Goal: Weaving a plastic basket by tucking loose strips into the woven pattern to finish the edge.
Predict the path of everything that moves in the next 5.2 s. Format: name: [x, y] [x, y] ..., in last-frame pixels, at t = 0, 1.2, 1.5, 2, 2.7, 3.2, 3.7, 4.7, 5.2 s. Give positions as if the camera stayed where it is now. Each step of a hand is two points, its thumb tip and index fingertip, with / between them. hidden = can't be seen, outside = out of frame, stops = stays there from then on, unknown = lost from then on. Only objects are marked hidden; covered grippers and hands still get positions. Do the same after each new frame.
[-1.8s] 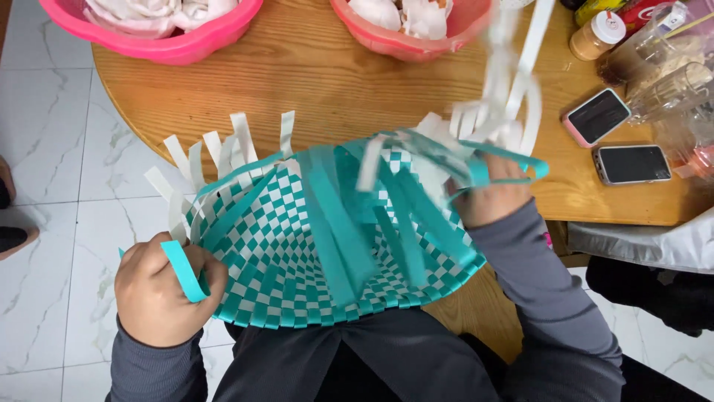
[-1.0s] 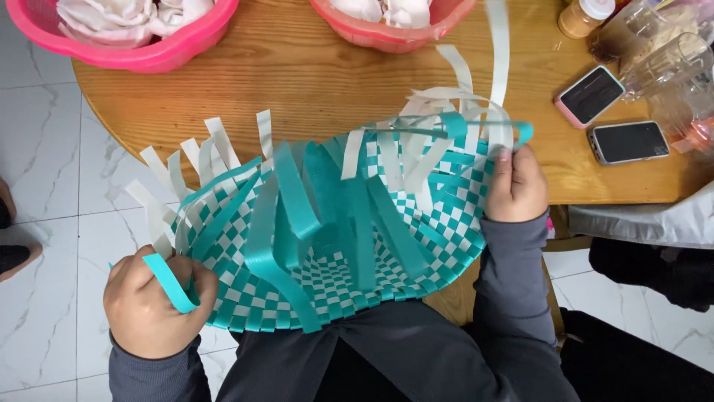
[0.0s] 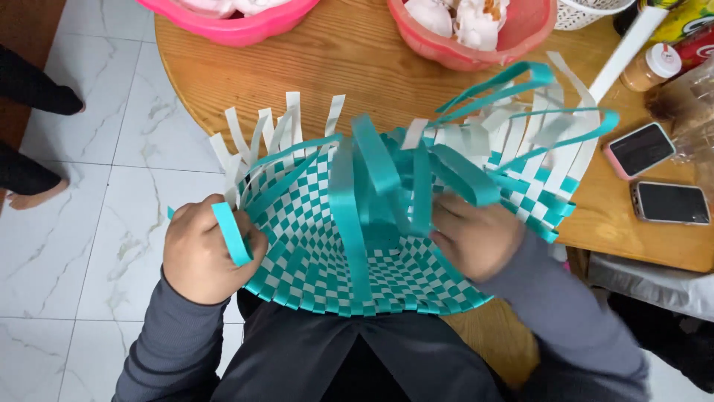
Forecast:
left hand: [241, 223]/[240, 242] [255, 220]/[254, 235] [253, 219]/[248, 234] [248, 219]/[243, 236] [243, 220]/[236, 246] [239, 219]/[236, 240] [244, 220]/[242, 240] [247, 219]/[240, 241] [257, 218]/[251, 235]
right hand: [432, 230]/[436, 218] [333, 145]/[352, 112] [340, 138]/[363, 144] [330, 138]/[350, 148] [477, 172]/[476, 150] [462, 160]/[471, 151] [435, 185]/[450, 183] [366, 132]/[390, 148] [355, 171]/[357, 164]

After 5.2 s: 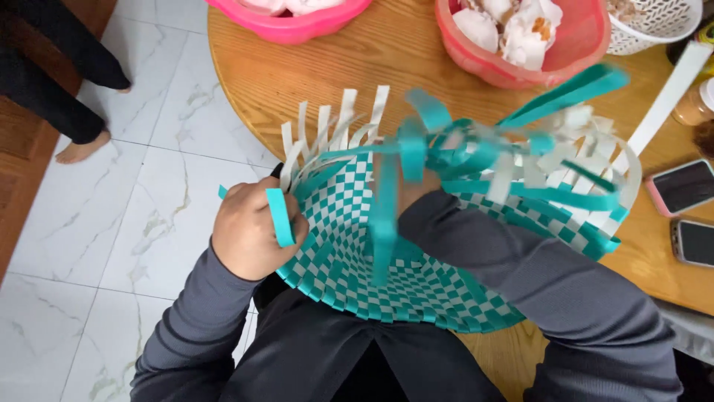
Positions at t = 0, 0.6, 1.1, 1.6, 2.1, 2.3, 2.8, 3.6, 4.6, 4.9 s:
teal and white woven plastic basket: [411, 240] [398, 233] stops
left hand: [290, 210]/[283, 225] [288, 194]/[277, 196] [285, 186]/[272, 158] [242, 186]/[248, 177] [270, 161]/[266, 179] [278, 166]/[278, 181] [280, 182]/[334, 152] [329, 172]/[339, 129] [320, 144]/[322, 140] [320, 138]/[323, 141]
right hand: [387, 174]/[390, 167] [341, 156]/[352, 153] [346, 142]/[346, 133] [348, 143]/[345, 129] [348, 148]/[340, 142] [333, 170]/[329, 155] [351, 139]/[347, 122] [354, 139]/[350, 120] [348, 162]/[348, 141] [356, 164]/[359, 145]

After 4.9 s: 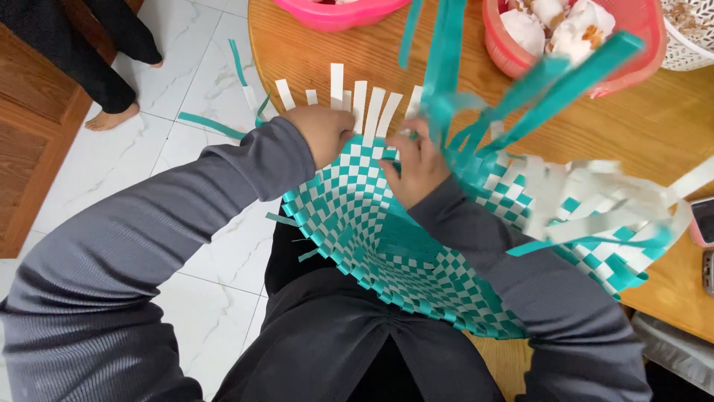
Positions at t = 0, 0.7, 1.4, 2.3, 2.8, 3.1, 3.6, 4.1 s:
left hand: [351, 129]/[352, 132] [355, 131]/[344, 140] [357, 130]/[345, 138] [345, 148]/[352, 134] [335, 144]/[336, 118] [337, 136]/[338, 135] [349, 134]/[341, 131] [350, 154]/[356, 159]
right hand: [384, 158]/[391, 140] [404, 170]/[415, 143] [405, 173]/[414, 153] [358, 142]/[365, 140] [361, 141]/[364, 142] [370, 137]/[368, 129] [360, 141]/[357, 130] [370, 135]/[369, 130]

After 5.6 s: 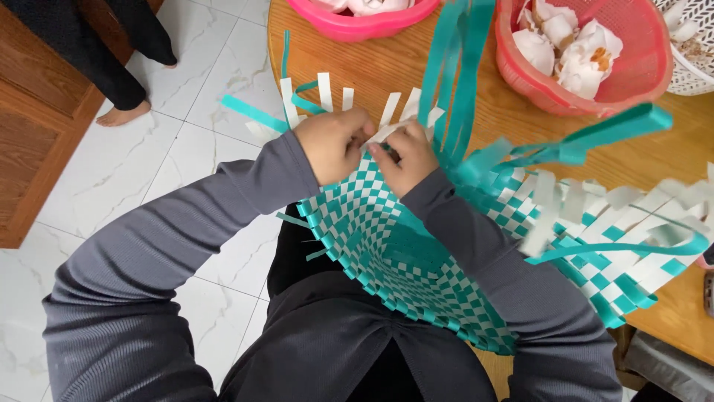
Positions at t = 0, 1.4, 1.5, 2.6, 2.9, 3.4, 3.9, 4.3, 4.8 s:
left hand: [360, 144]/[367, 132] [342, 141]/[334, 146] [343, 139]/[330, 149] [342, 153]/[346, 152] [344, 150]/[344, 156] [348, 156]/[337, 161] [333, 158]/[335, 156] [334, 161]/[335, 154] [328, 159]/[341, 146]
right hand: [372, 142]/[393, 159] [372, 140]/[372, 143] [370, 143]/[381, 149] [395, 150]/[382, 137] [391, 151]/[394, 131] [395, 161]/[391, 145] [394, 115]/[410, 50] [387, 124]/[389, 69] [387, 119]/[390, 113]

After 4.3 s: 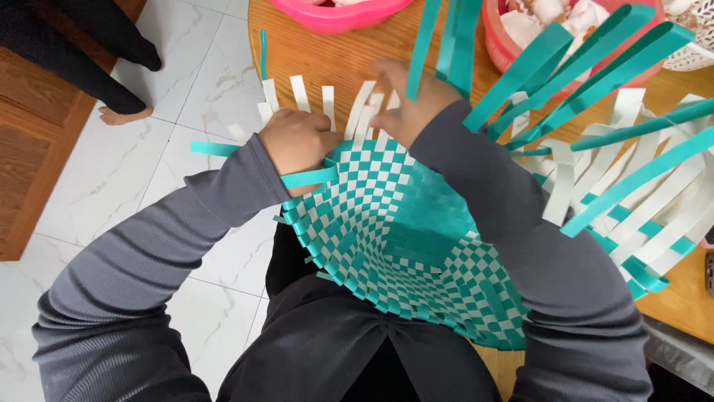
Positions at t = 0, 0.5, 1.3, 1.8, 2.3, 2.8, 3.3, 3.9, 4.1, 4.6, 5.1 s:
left hand: [324, 162]/[325, 154] [318, 160]/[331, 146] [320, 166]/[334, 149] [319, 163]/[333, 145] [321, 167]/[339, 144] [322, 158]/[334, 142] [328, 164]/[328, 160] [318, 159]/[323, 136] [312, 158]/[321, 138] [317, 117]/[308, 106] [311, 163]/[308, 153]
right hand: [377, 120]/[375, 64] [377, 115]/[380, 108] [388, 165]/[395, 152] [405, 146]/[411, 146] [419, 146]/[426, 150] [403, 151]/[413, 147] [339, 150]/[342, 129] [335, 142]/[330, 125] [337, 132]/[327, 113] [395, 89]/[385, 127] [349, 125]/[355, 141]

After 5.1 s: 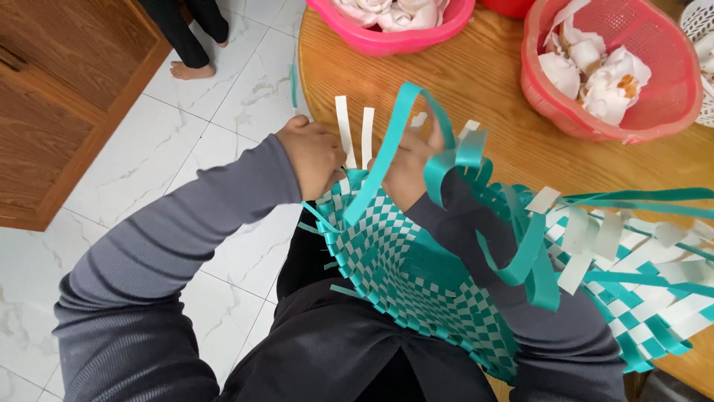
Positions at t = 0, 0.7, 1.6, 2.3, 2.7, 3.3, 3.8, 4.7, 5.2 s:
left hand: [344, 174]/[342, 164] [355, 168]/[352, 170] [346, 192]/[326, 189] [353, 186]/[350, 174] [347, 167]/[337, 158] [325, 173]/[327, 169] [351, 156]/[346, 160] [345, 169]/[349, 164] [352, 159]/[349, 159]
right hand: [387, 143]/[390, 158] [386, 147]/[388, 160] [386, 149]/[389, 160] [377, 153]/[381, 162] [380, 152]/[383, 166] [378, 161]/[380, 171] [386, 152]/[388, 162] [371, 158]/[380, 154] [377, 161]/[384, 158]

